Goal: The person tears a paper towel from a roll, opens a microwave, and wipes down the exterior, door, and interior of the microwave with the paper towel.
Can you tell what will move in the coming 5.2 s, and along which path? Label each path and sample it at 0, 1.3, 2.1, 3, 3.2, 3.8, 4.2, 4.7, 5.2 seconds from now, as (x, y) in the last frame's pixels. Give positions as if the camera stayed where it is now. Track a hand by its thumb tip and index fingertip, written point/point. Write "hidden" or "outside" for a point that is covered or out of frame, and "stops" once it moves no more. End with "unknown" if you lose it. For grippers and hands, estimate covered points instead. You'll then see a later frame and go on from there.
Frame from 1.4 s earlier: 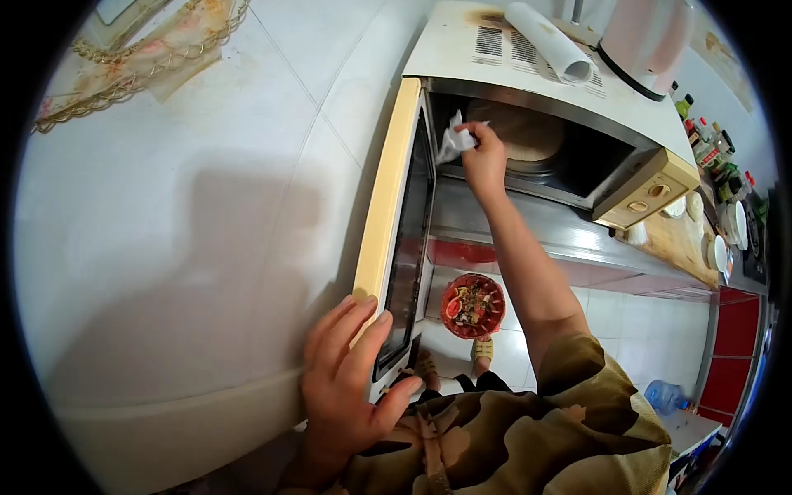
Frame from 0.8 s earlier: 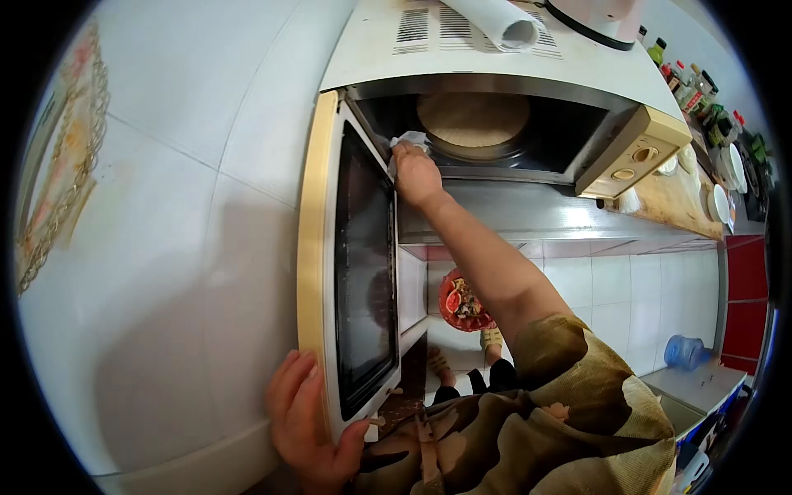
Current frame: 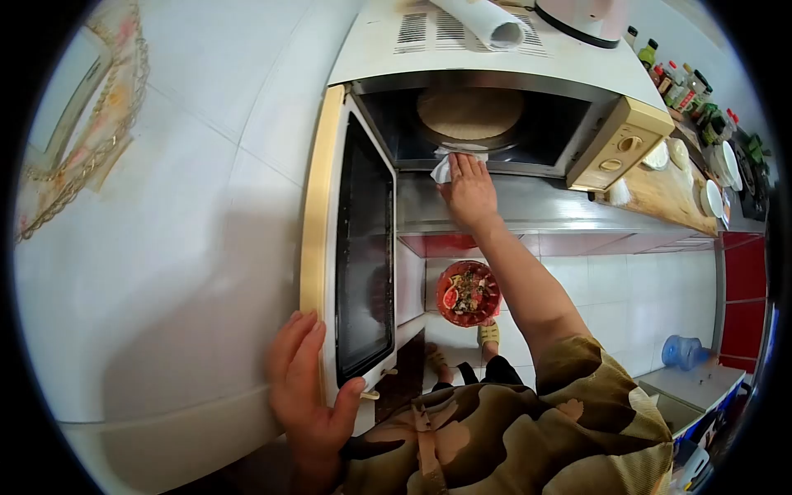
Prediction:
crumpled white paper towel: (448, 165) (434, 158) (407, 149) (464, 164) (500, 165) (513, 158) (428, 159) (406, 142) (464, 180)
yellow-edged microwave door: (356, 241) (366, 234) (365, 231) (380, 237) (384, 236) (374, 237) (360, 236) (362, 234) (366, 241)
right hand: (442, 184)/(455, 153) (423, 184)/(443, 147) (406, 192)/(404, 149) (469, 198)/(471, 164) (500, 194)/(509, 163) (497, 185)/(518, 151) (423, 194)/(425, 158) (411, 166)/(402, 140) (473, 180)/(468, 169)

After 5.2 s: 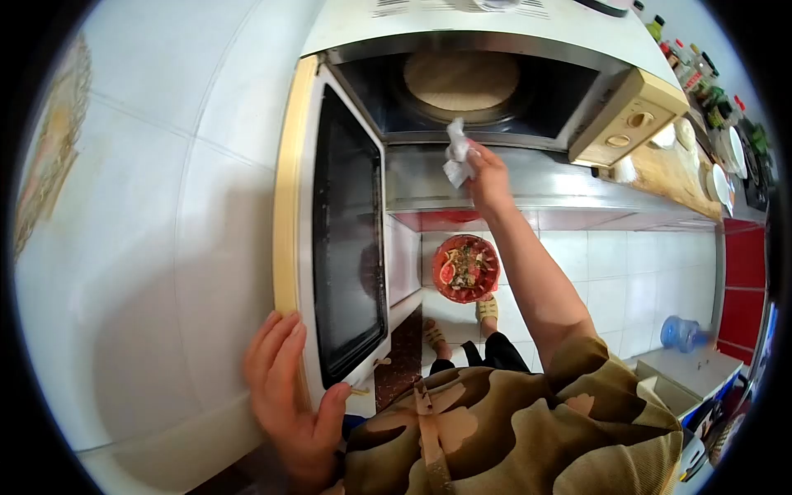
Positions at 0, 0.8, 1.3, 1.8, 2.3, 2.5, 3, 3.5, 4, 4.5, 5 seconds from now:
crumpled white paper towel: (458, 153) (423, 167) (401, 151) (432, 141) (531, 149) (441, 141) (544, 144) (588, 88) (650, 100) (582, 152) (676, 177)
yellow-edged microwave door: (339, 233) (314, 243) (312, 234) (329, 230) (327, 239) (330, 238) (351, 234) (346, 261) (355, 255) (394, 250) (537, 226)
left hand: (344, 381)/(295, 325) (346, 382)/(297, 332) (346, 381)/(299, 332) (347, 377)/(295, 331) (347, 385)/(297, 334) (348, 381)/(296, 329) (350, 383)/(300, 332) (342, 391)/(303, 344) (343, 392)/(315, 341) (435, 406)/(404, 350) (587, 381)/(588, 325)
right hand: (468, 153)/(462, 141) (429, 155)/(424, 148) (401, 147)/(397, 150) (439, 137)/(436, 136) (536, 143)/(536, 140) (448, 135)/(447, 133) (555, 138)/(555, 136) (605, 85)/(600, 78) (646, 110)/(650, 111) (584, 162)/(587, 162) (684, 176)/(682, 170)

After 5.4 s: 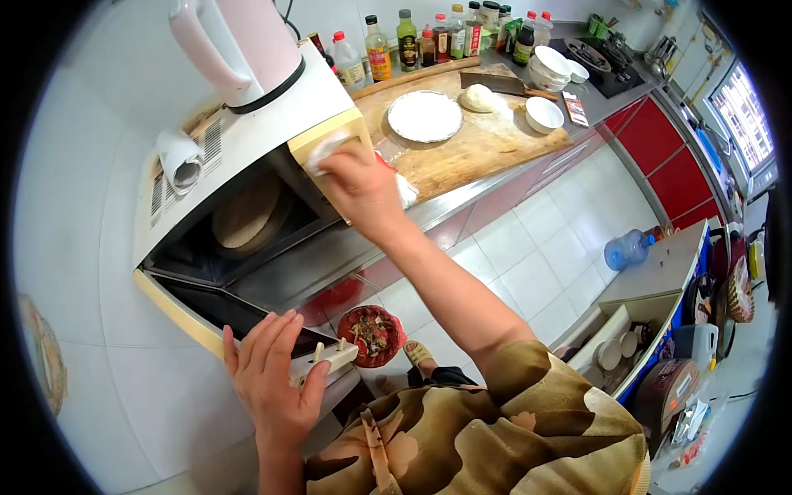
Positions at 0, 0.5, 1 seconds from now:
crumpled white paper towel: (328, 150) (356, 157) (364, 141)
yellow-edged microwave door: (229, 316) (201, 321) (198, 325)
right hand: (332, 174)/(326, 164) (356, 158)/(358, 152) (372, 139)/(373, 134)

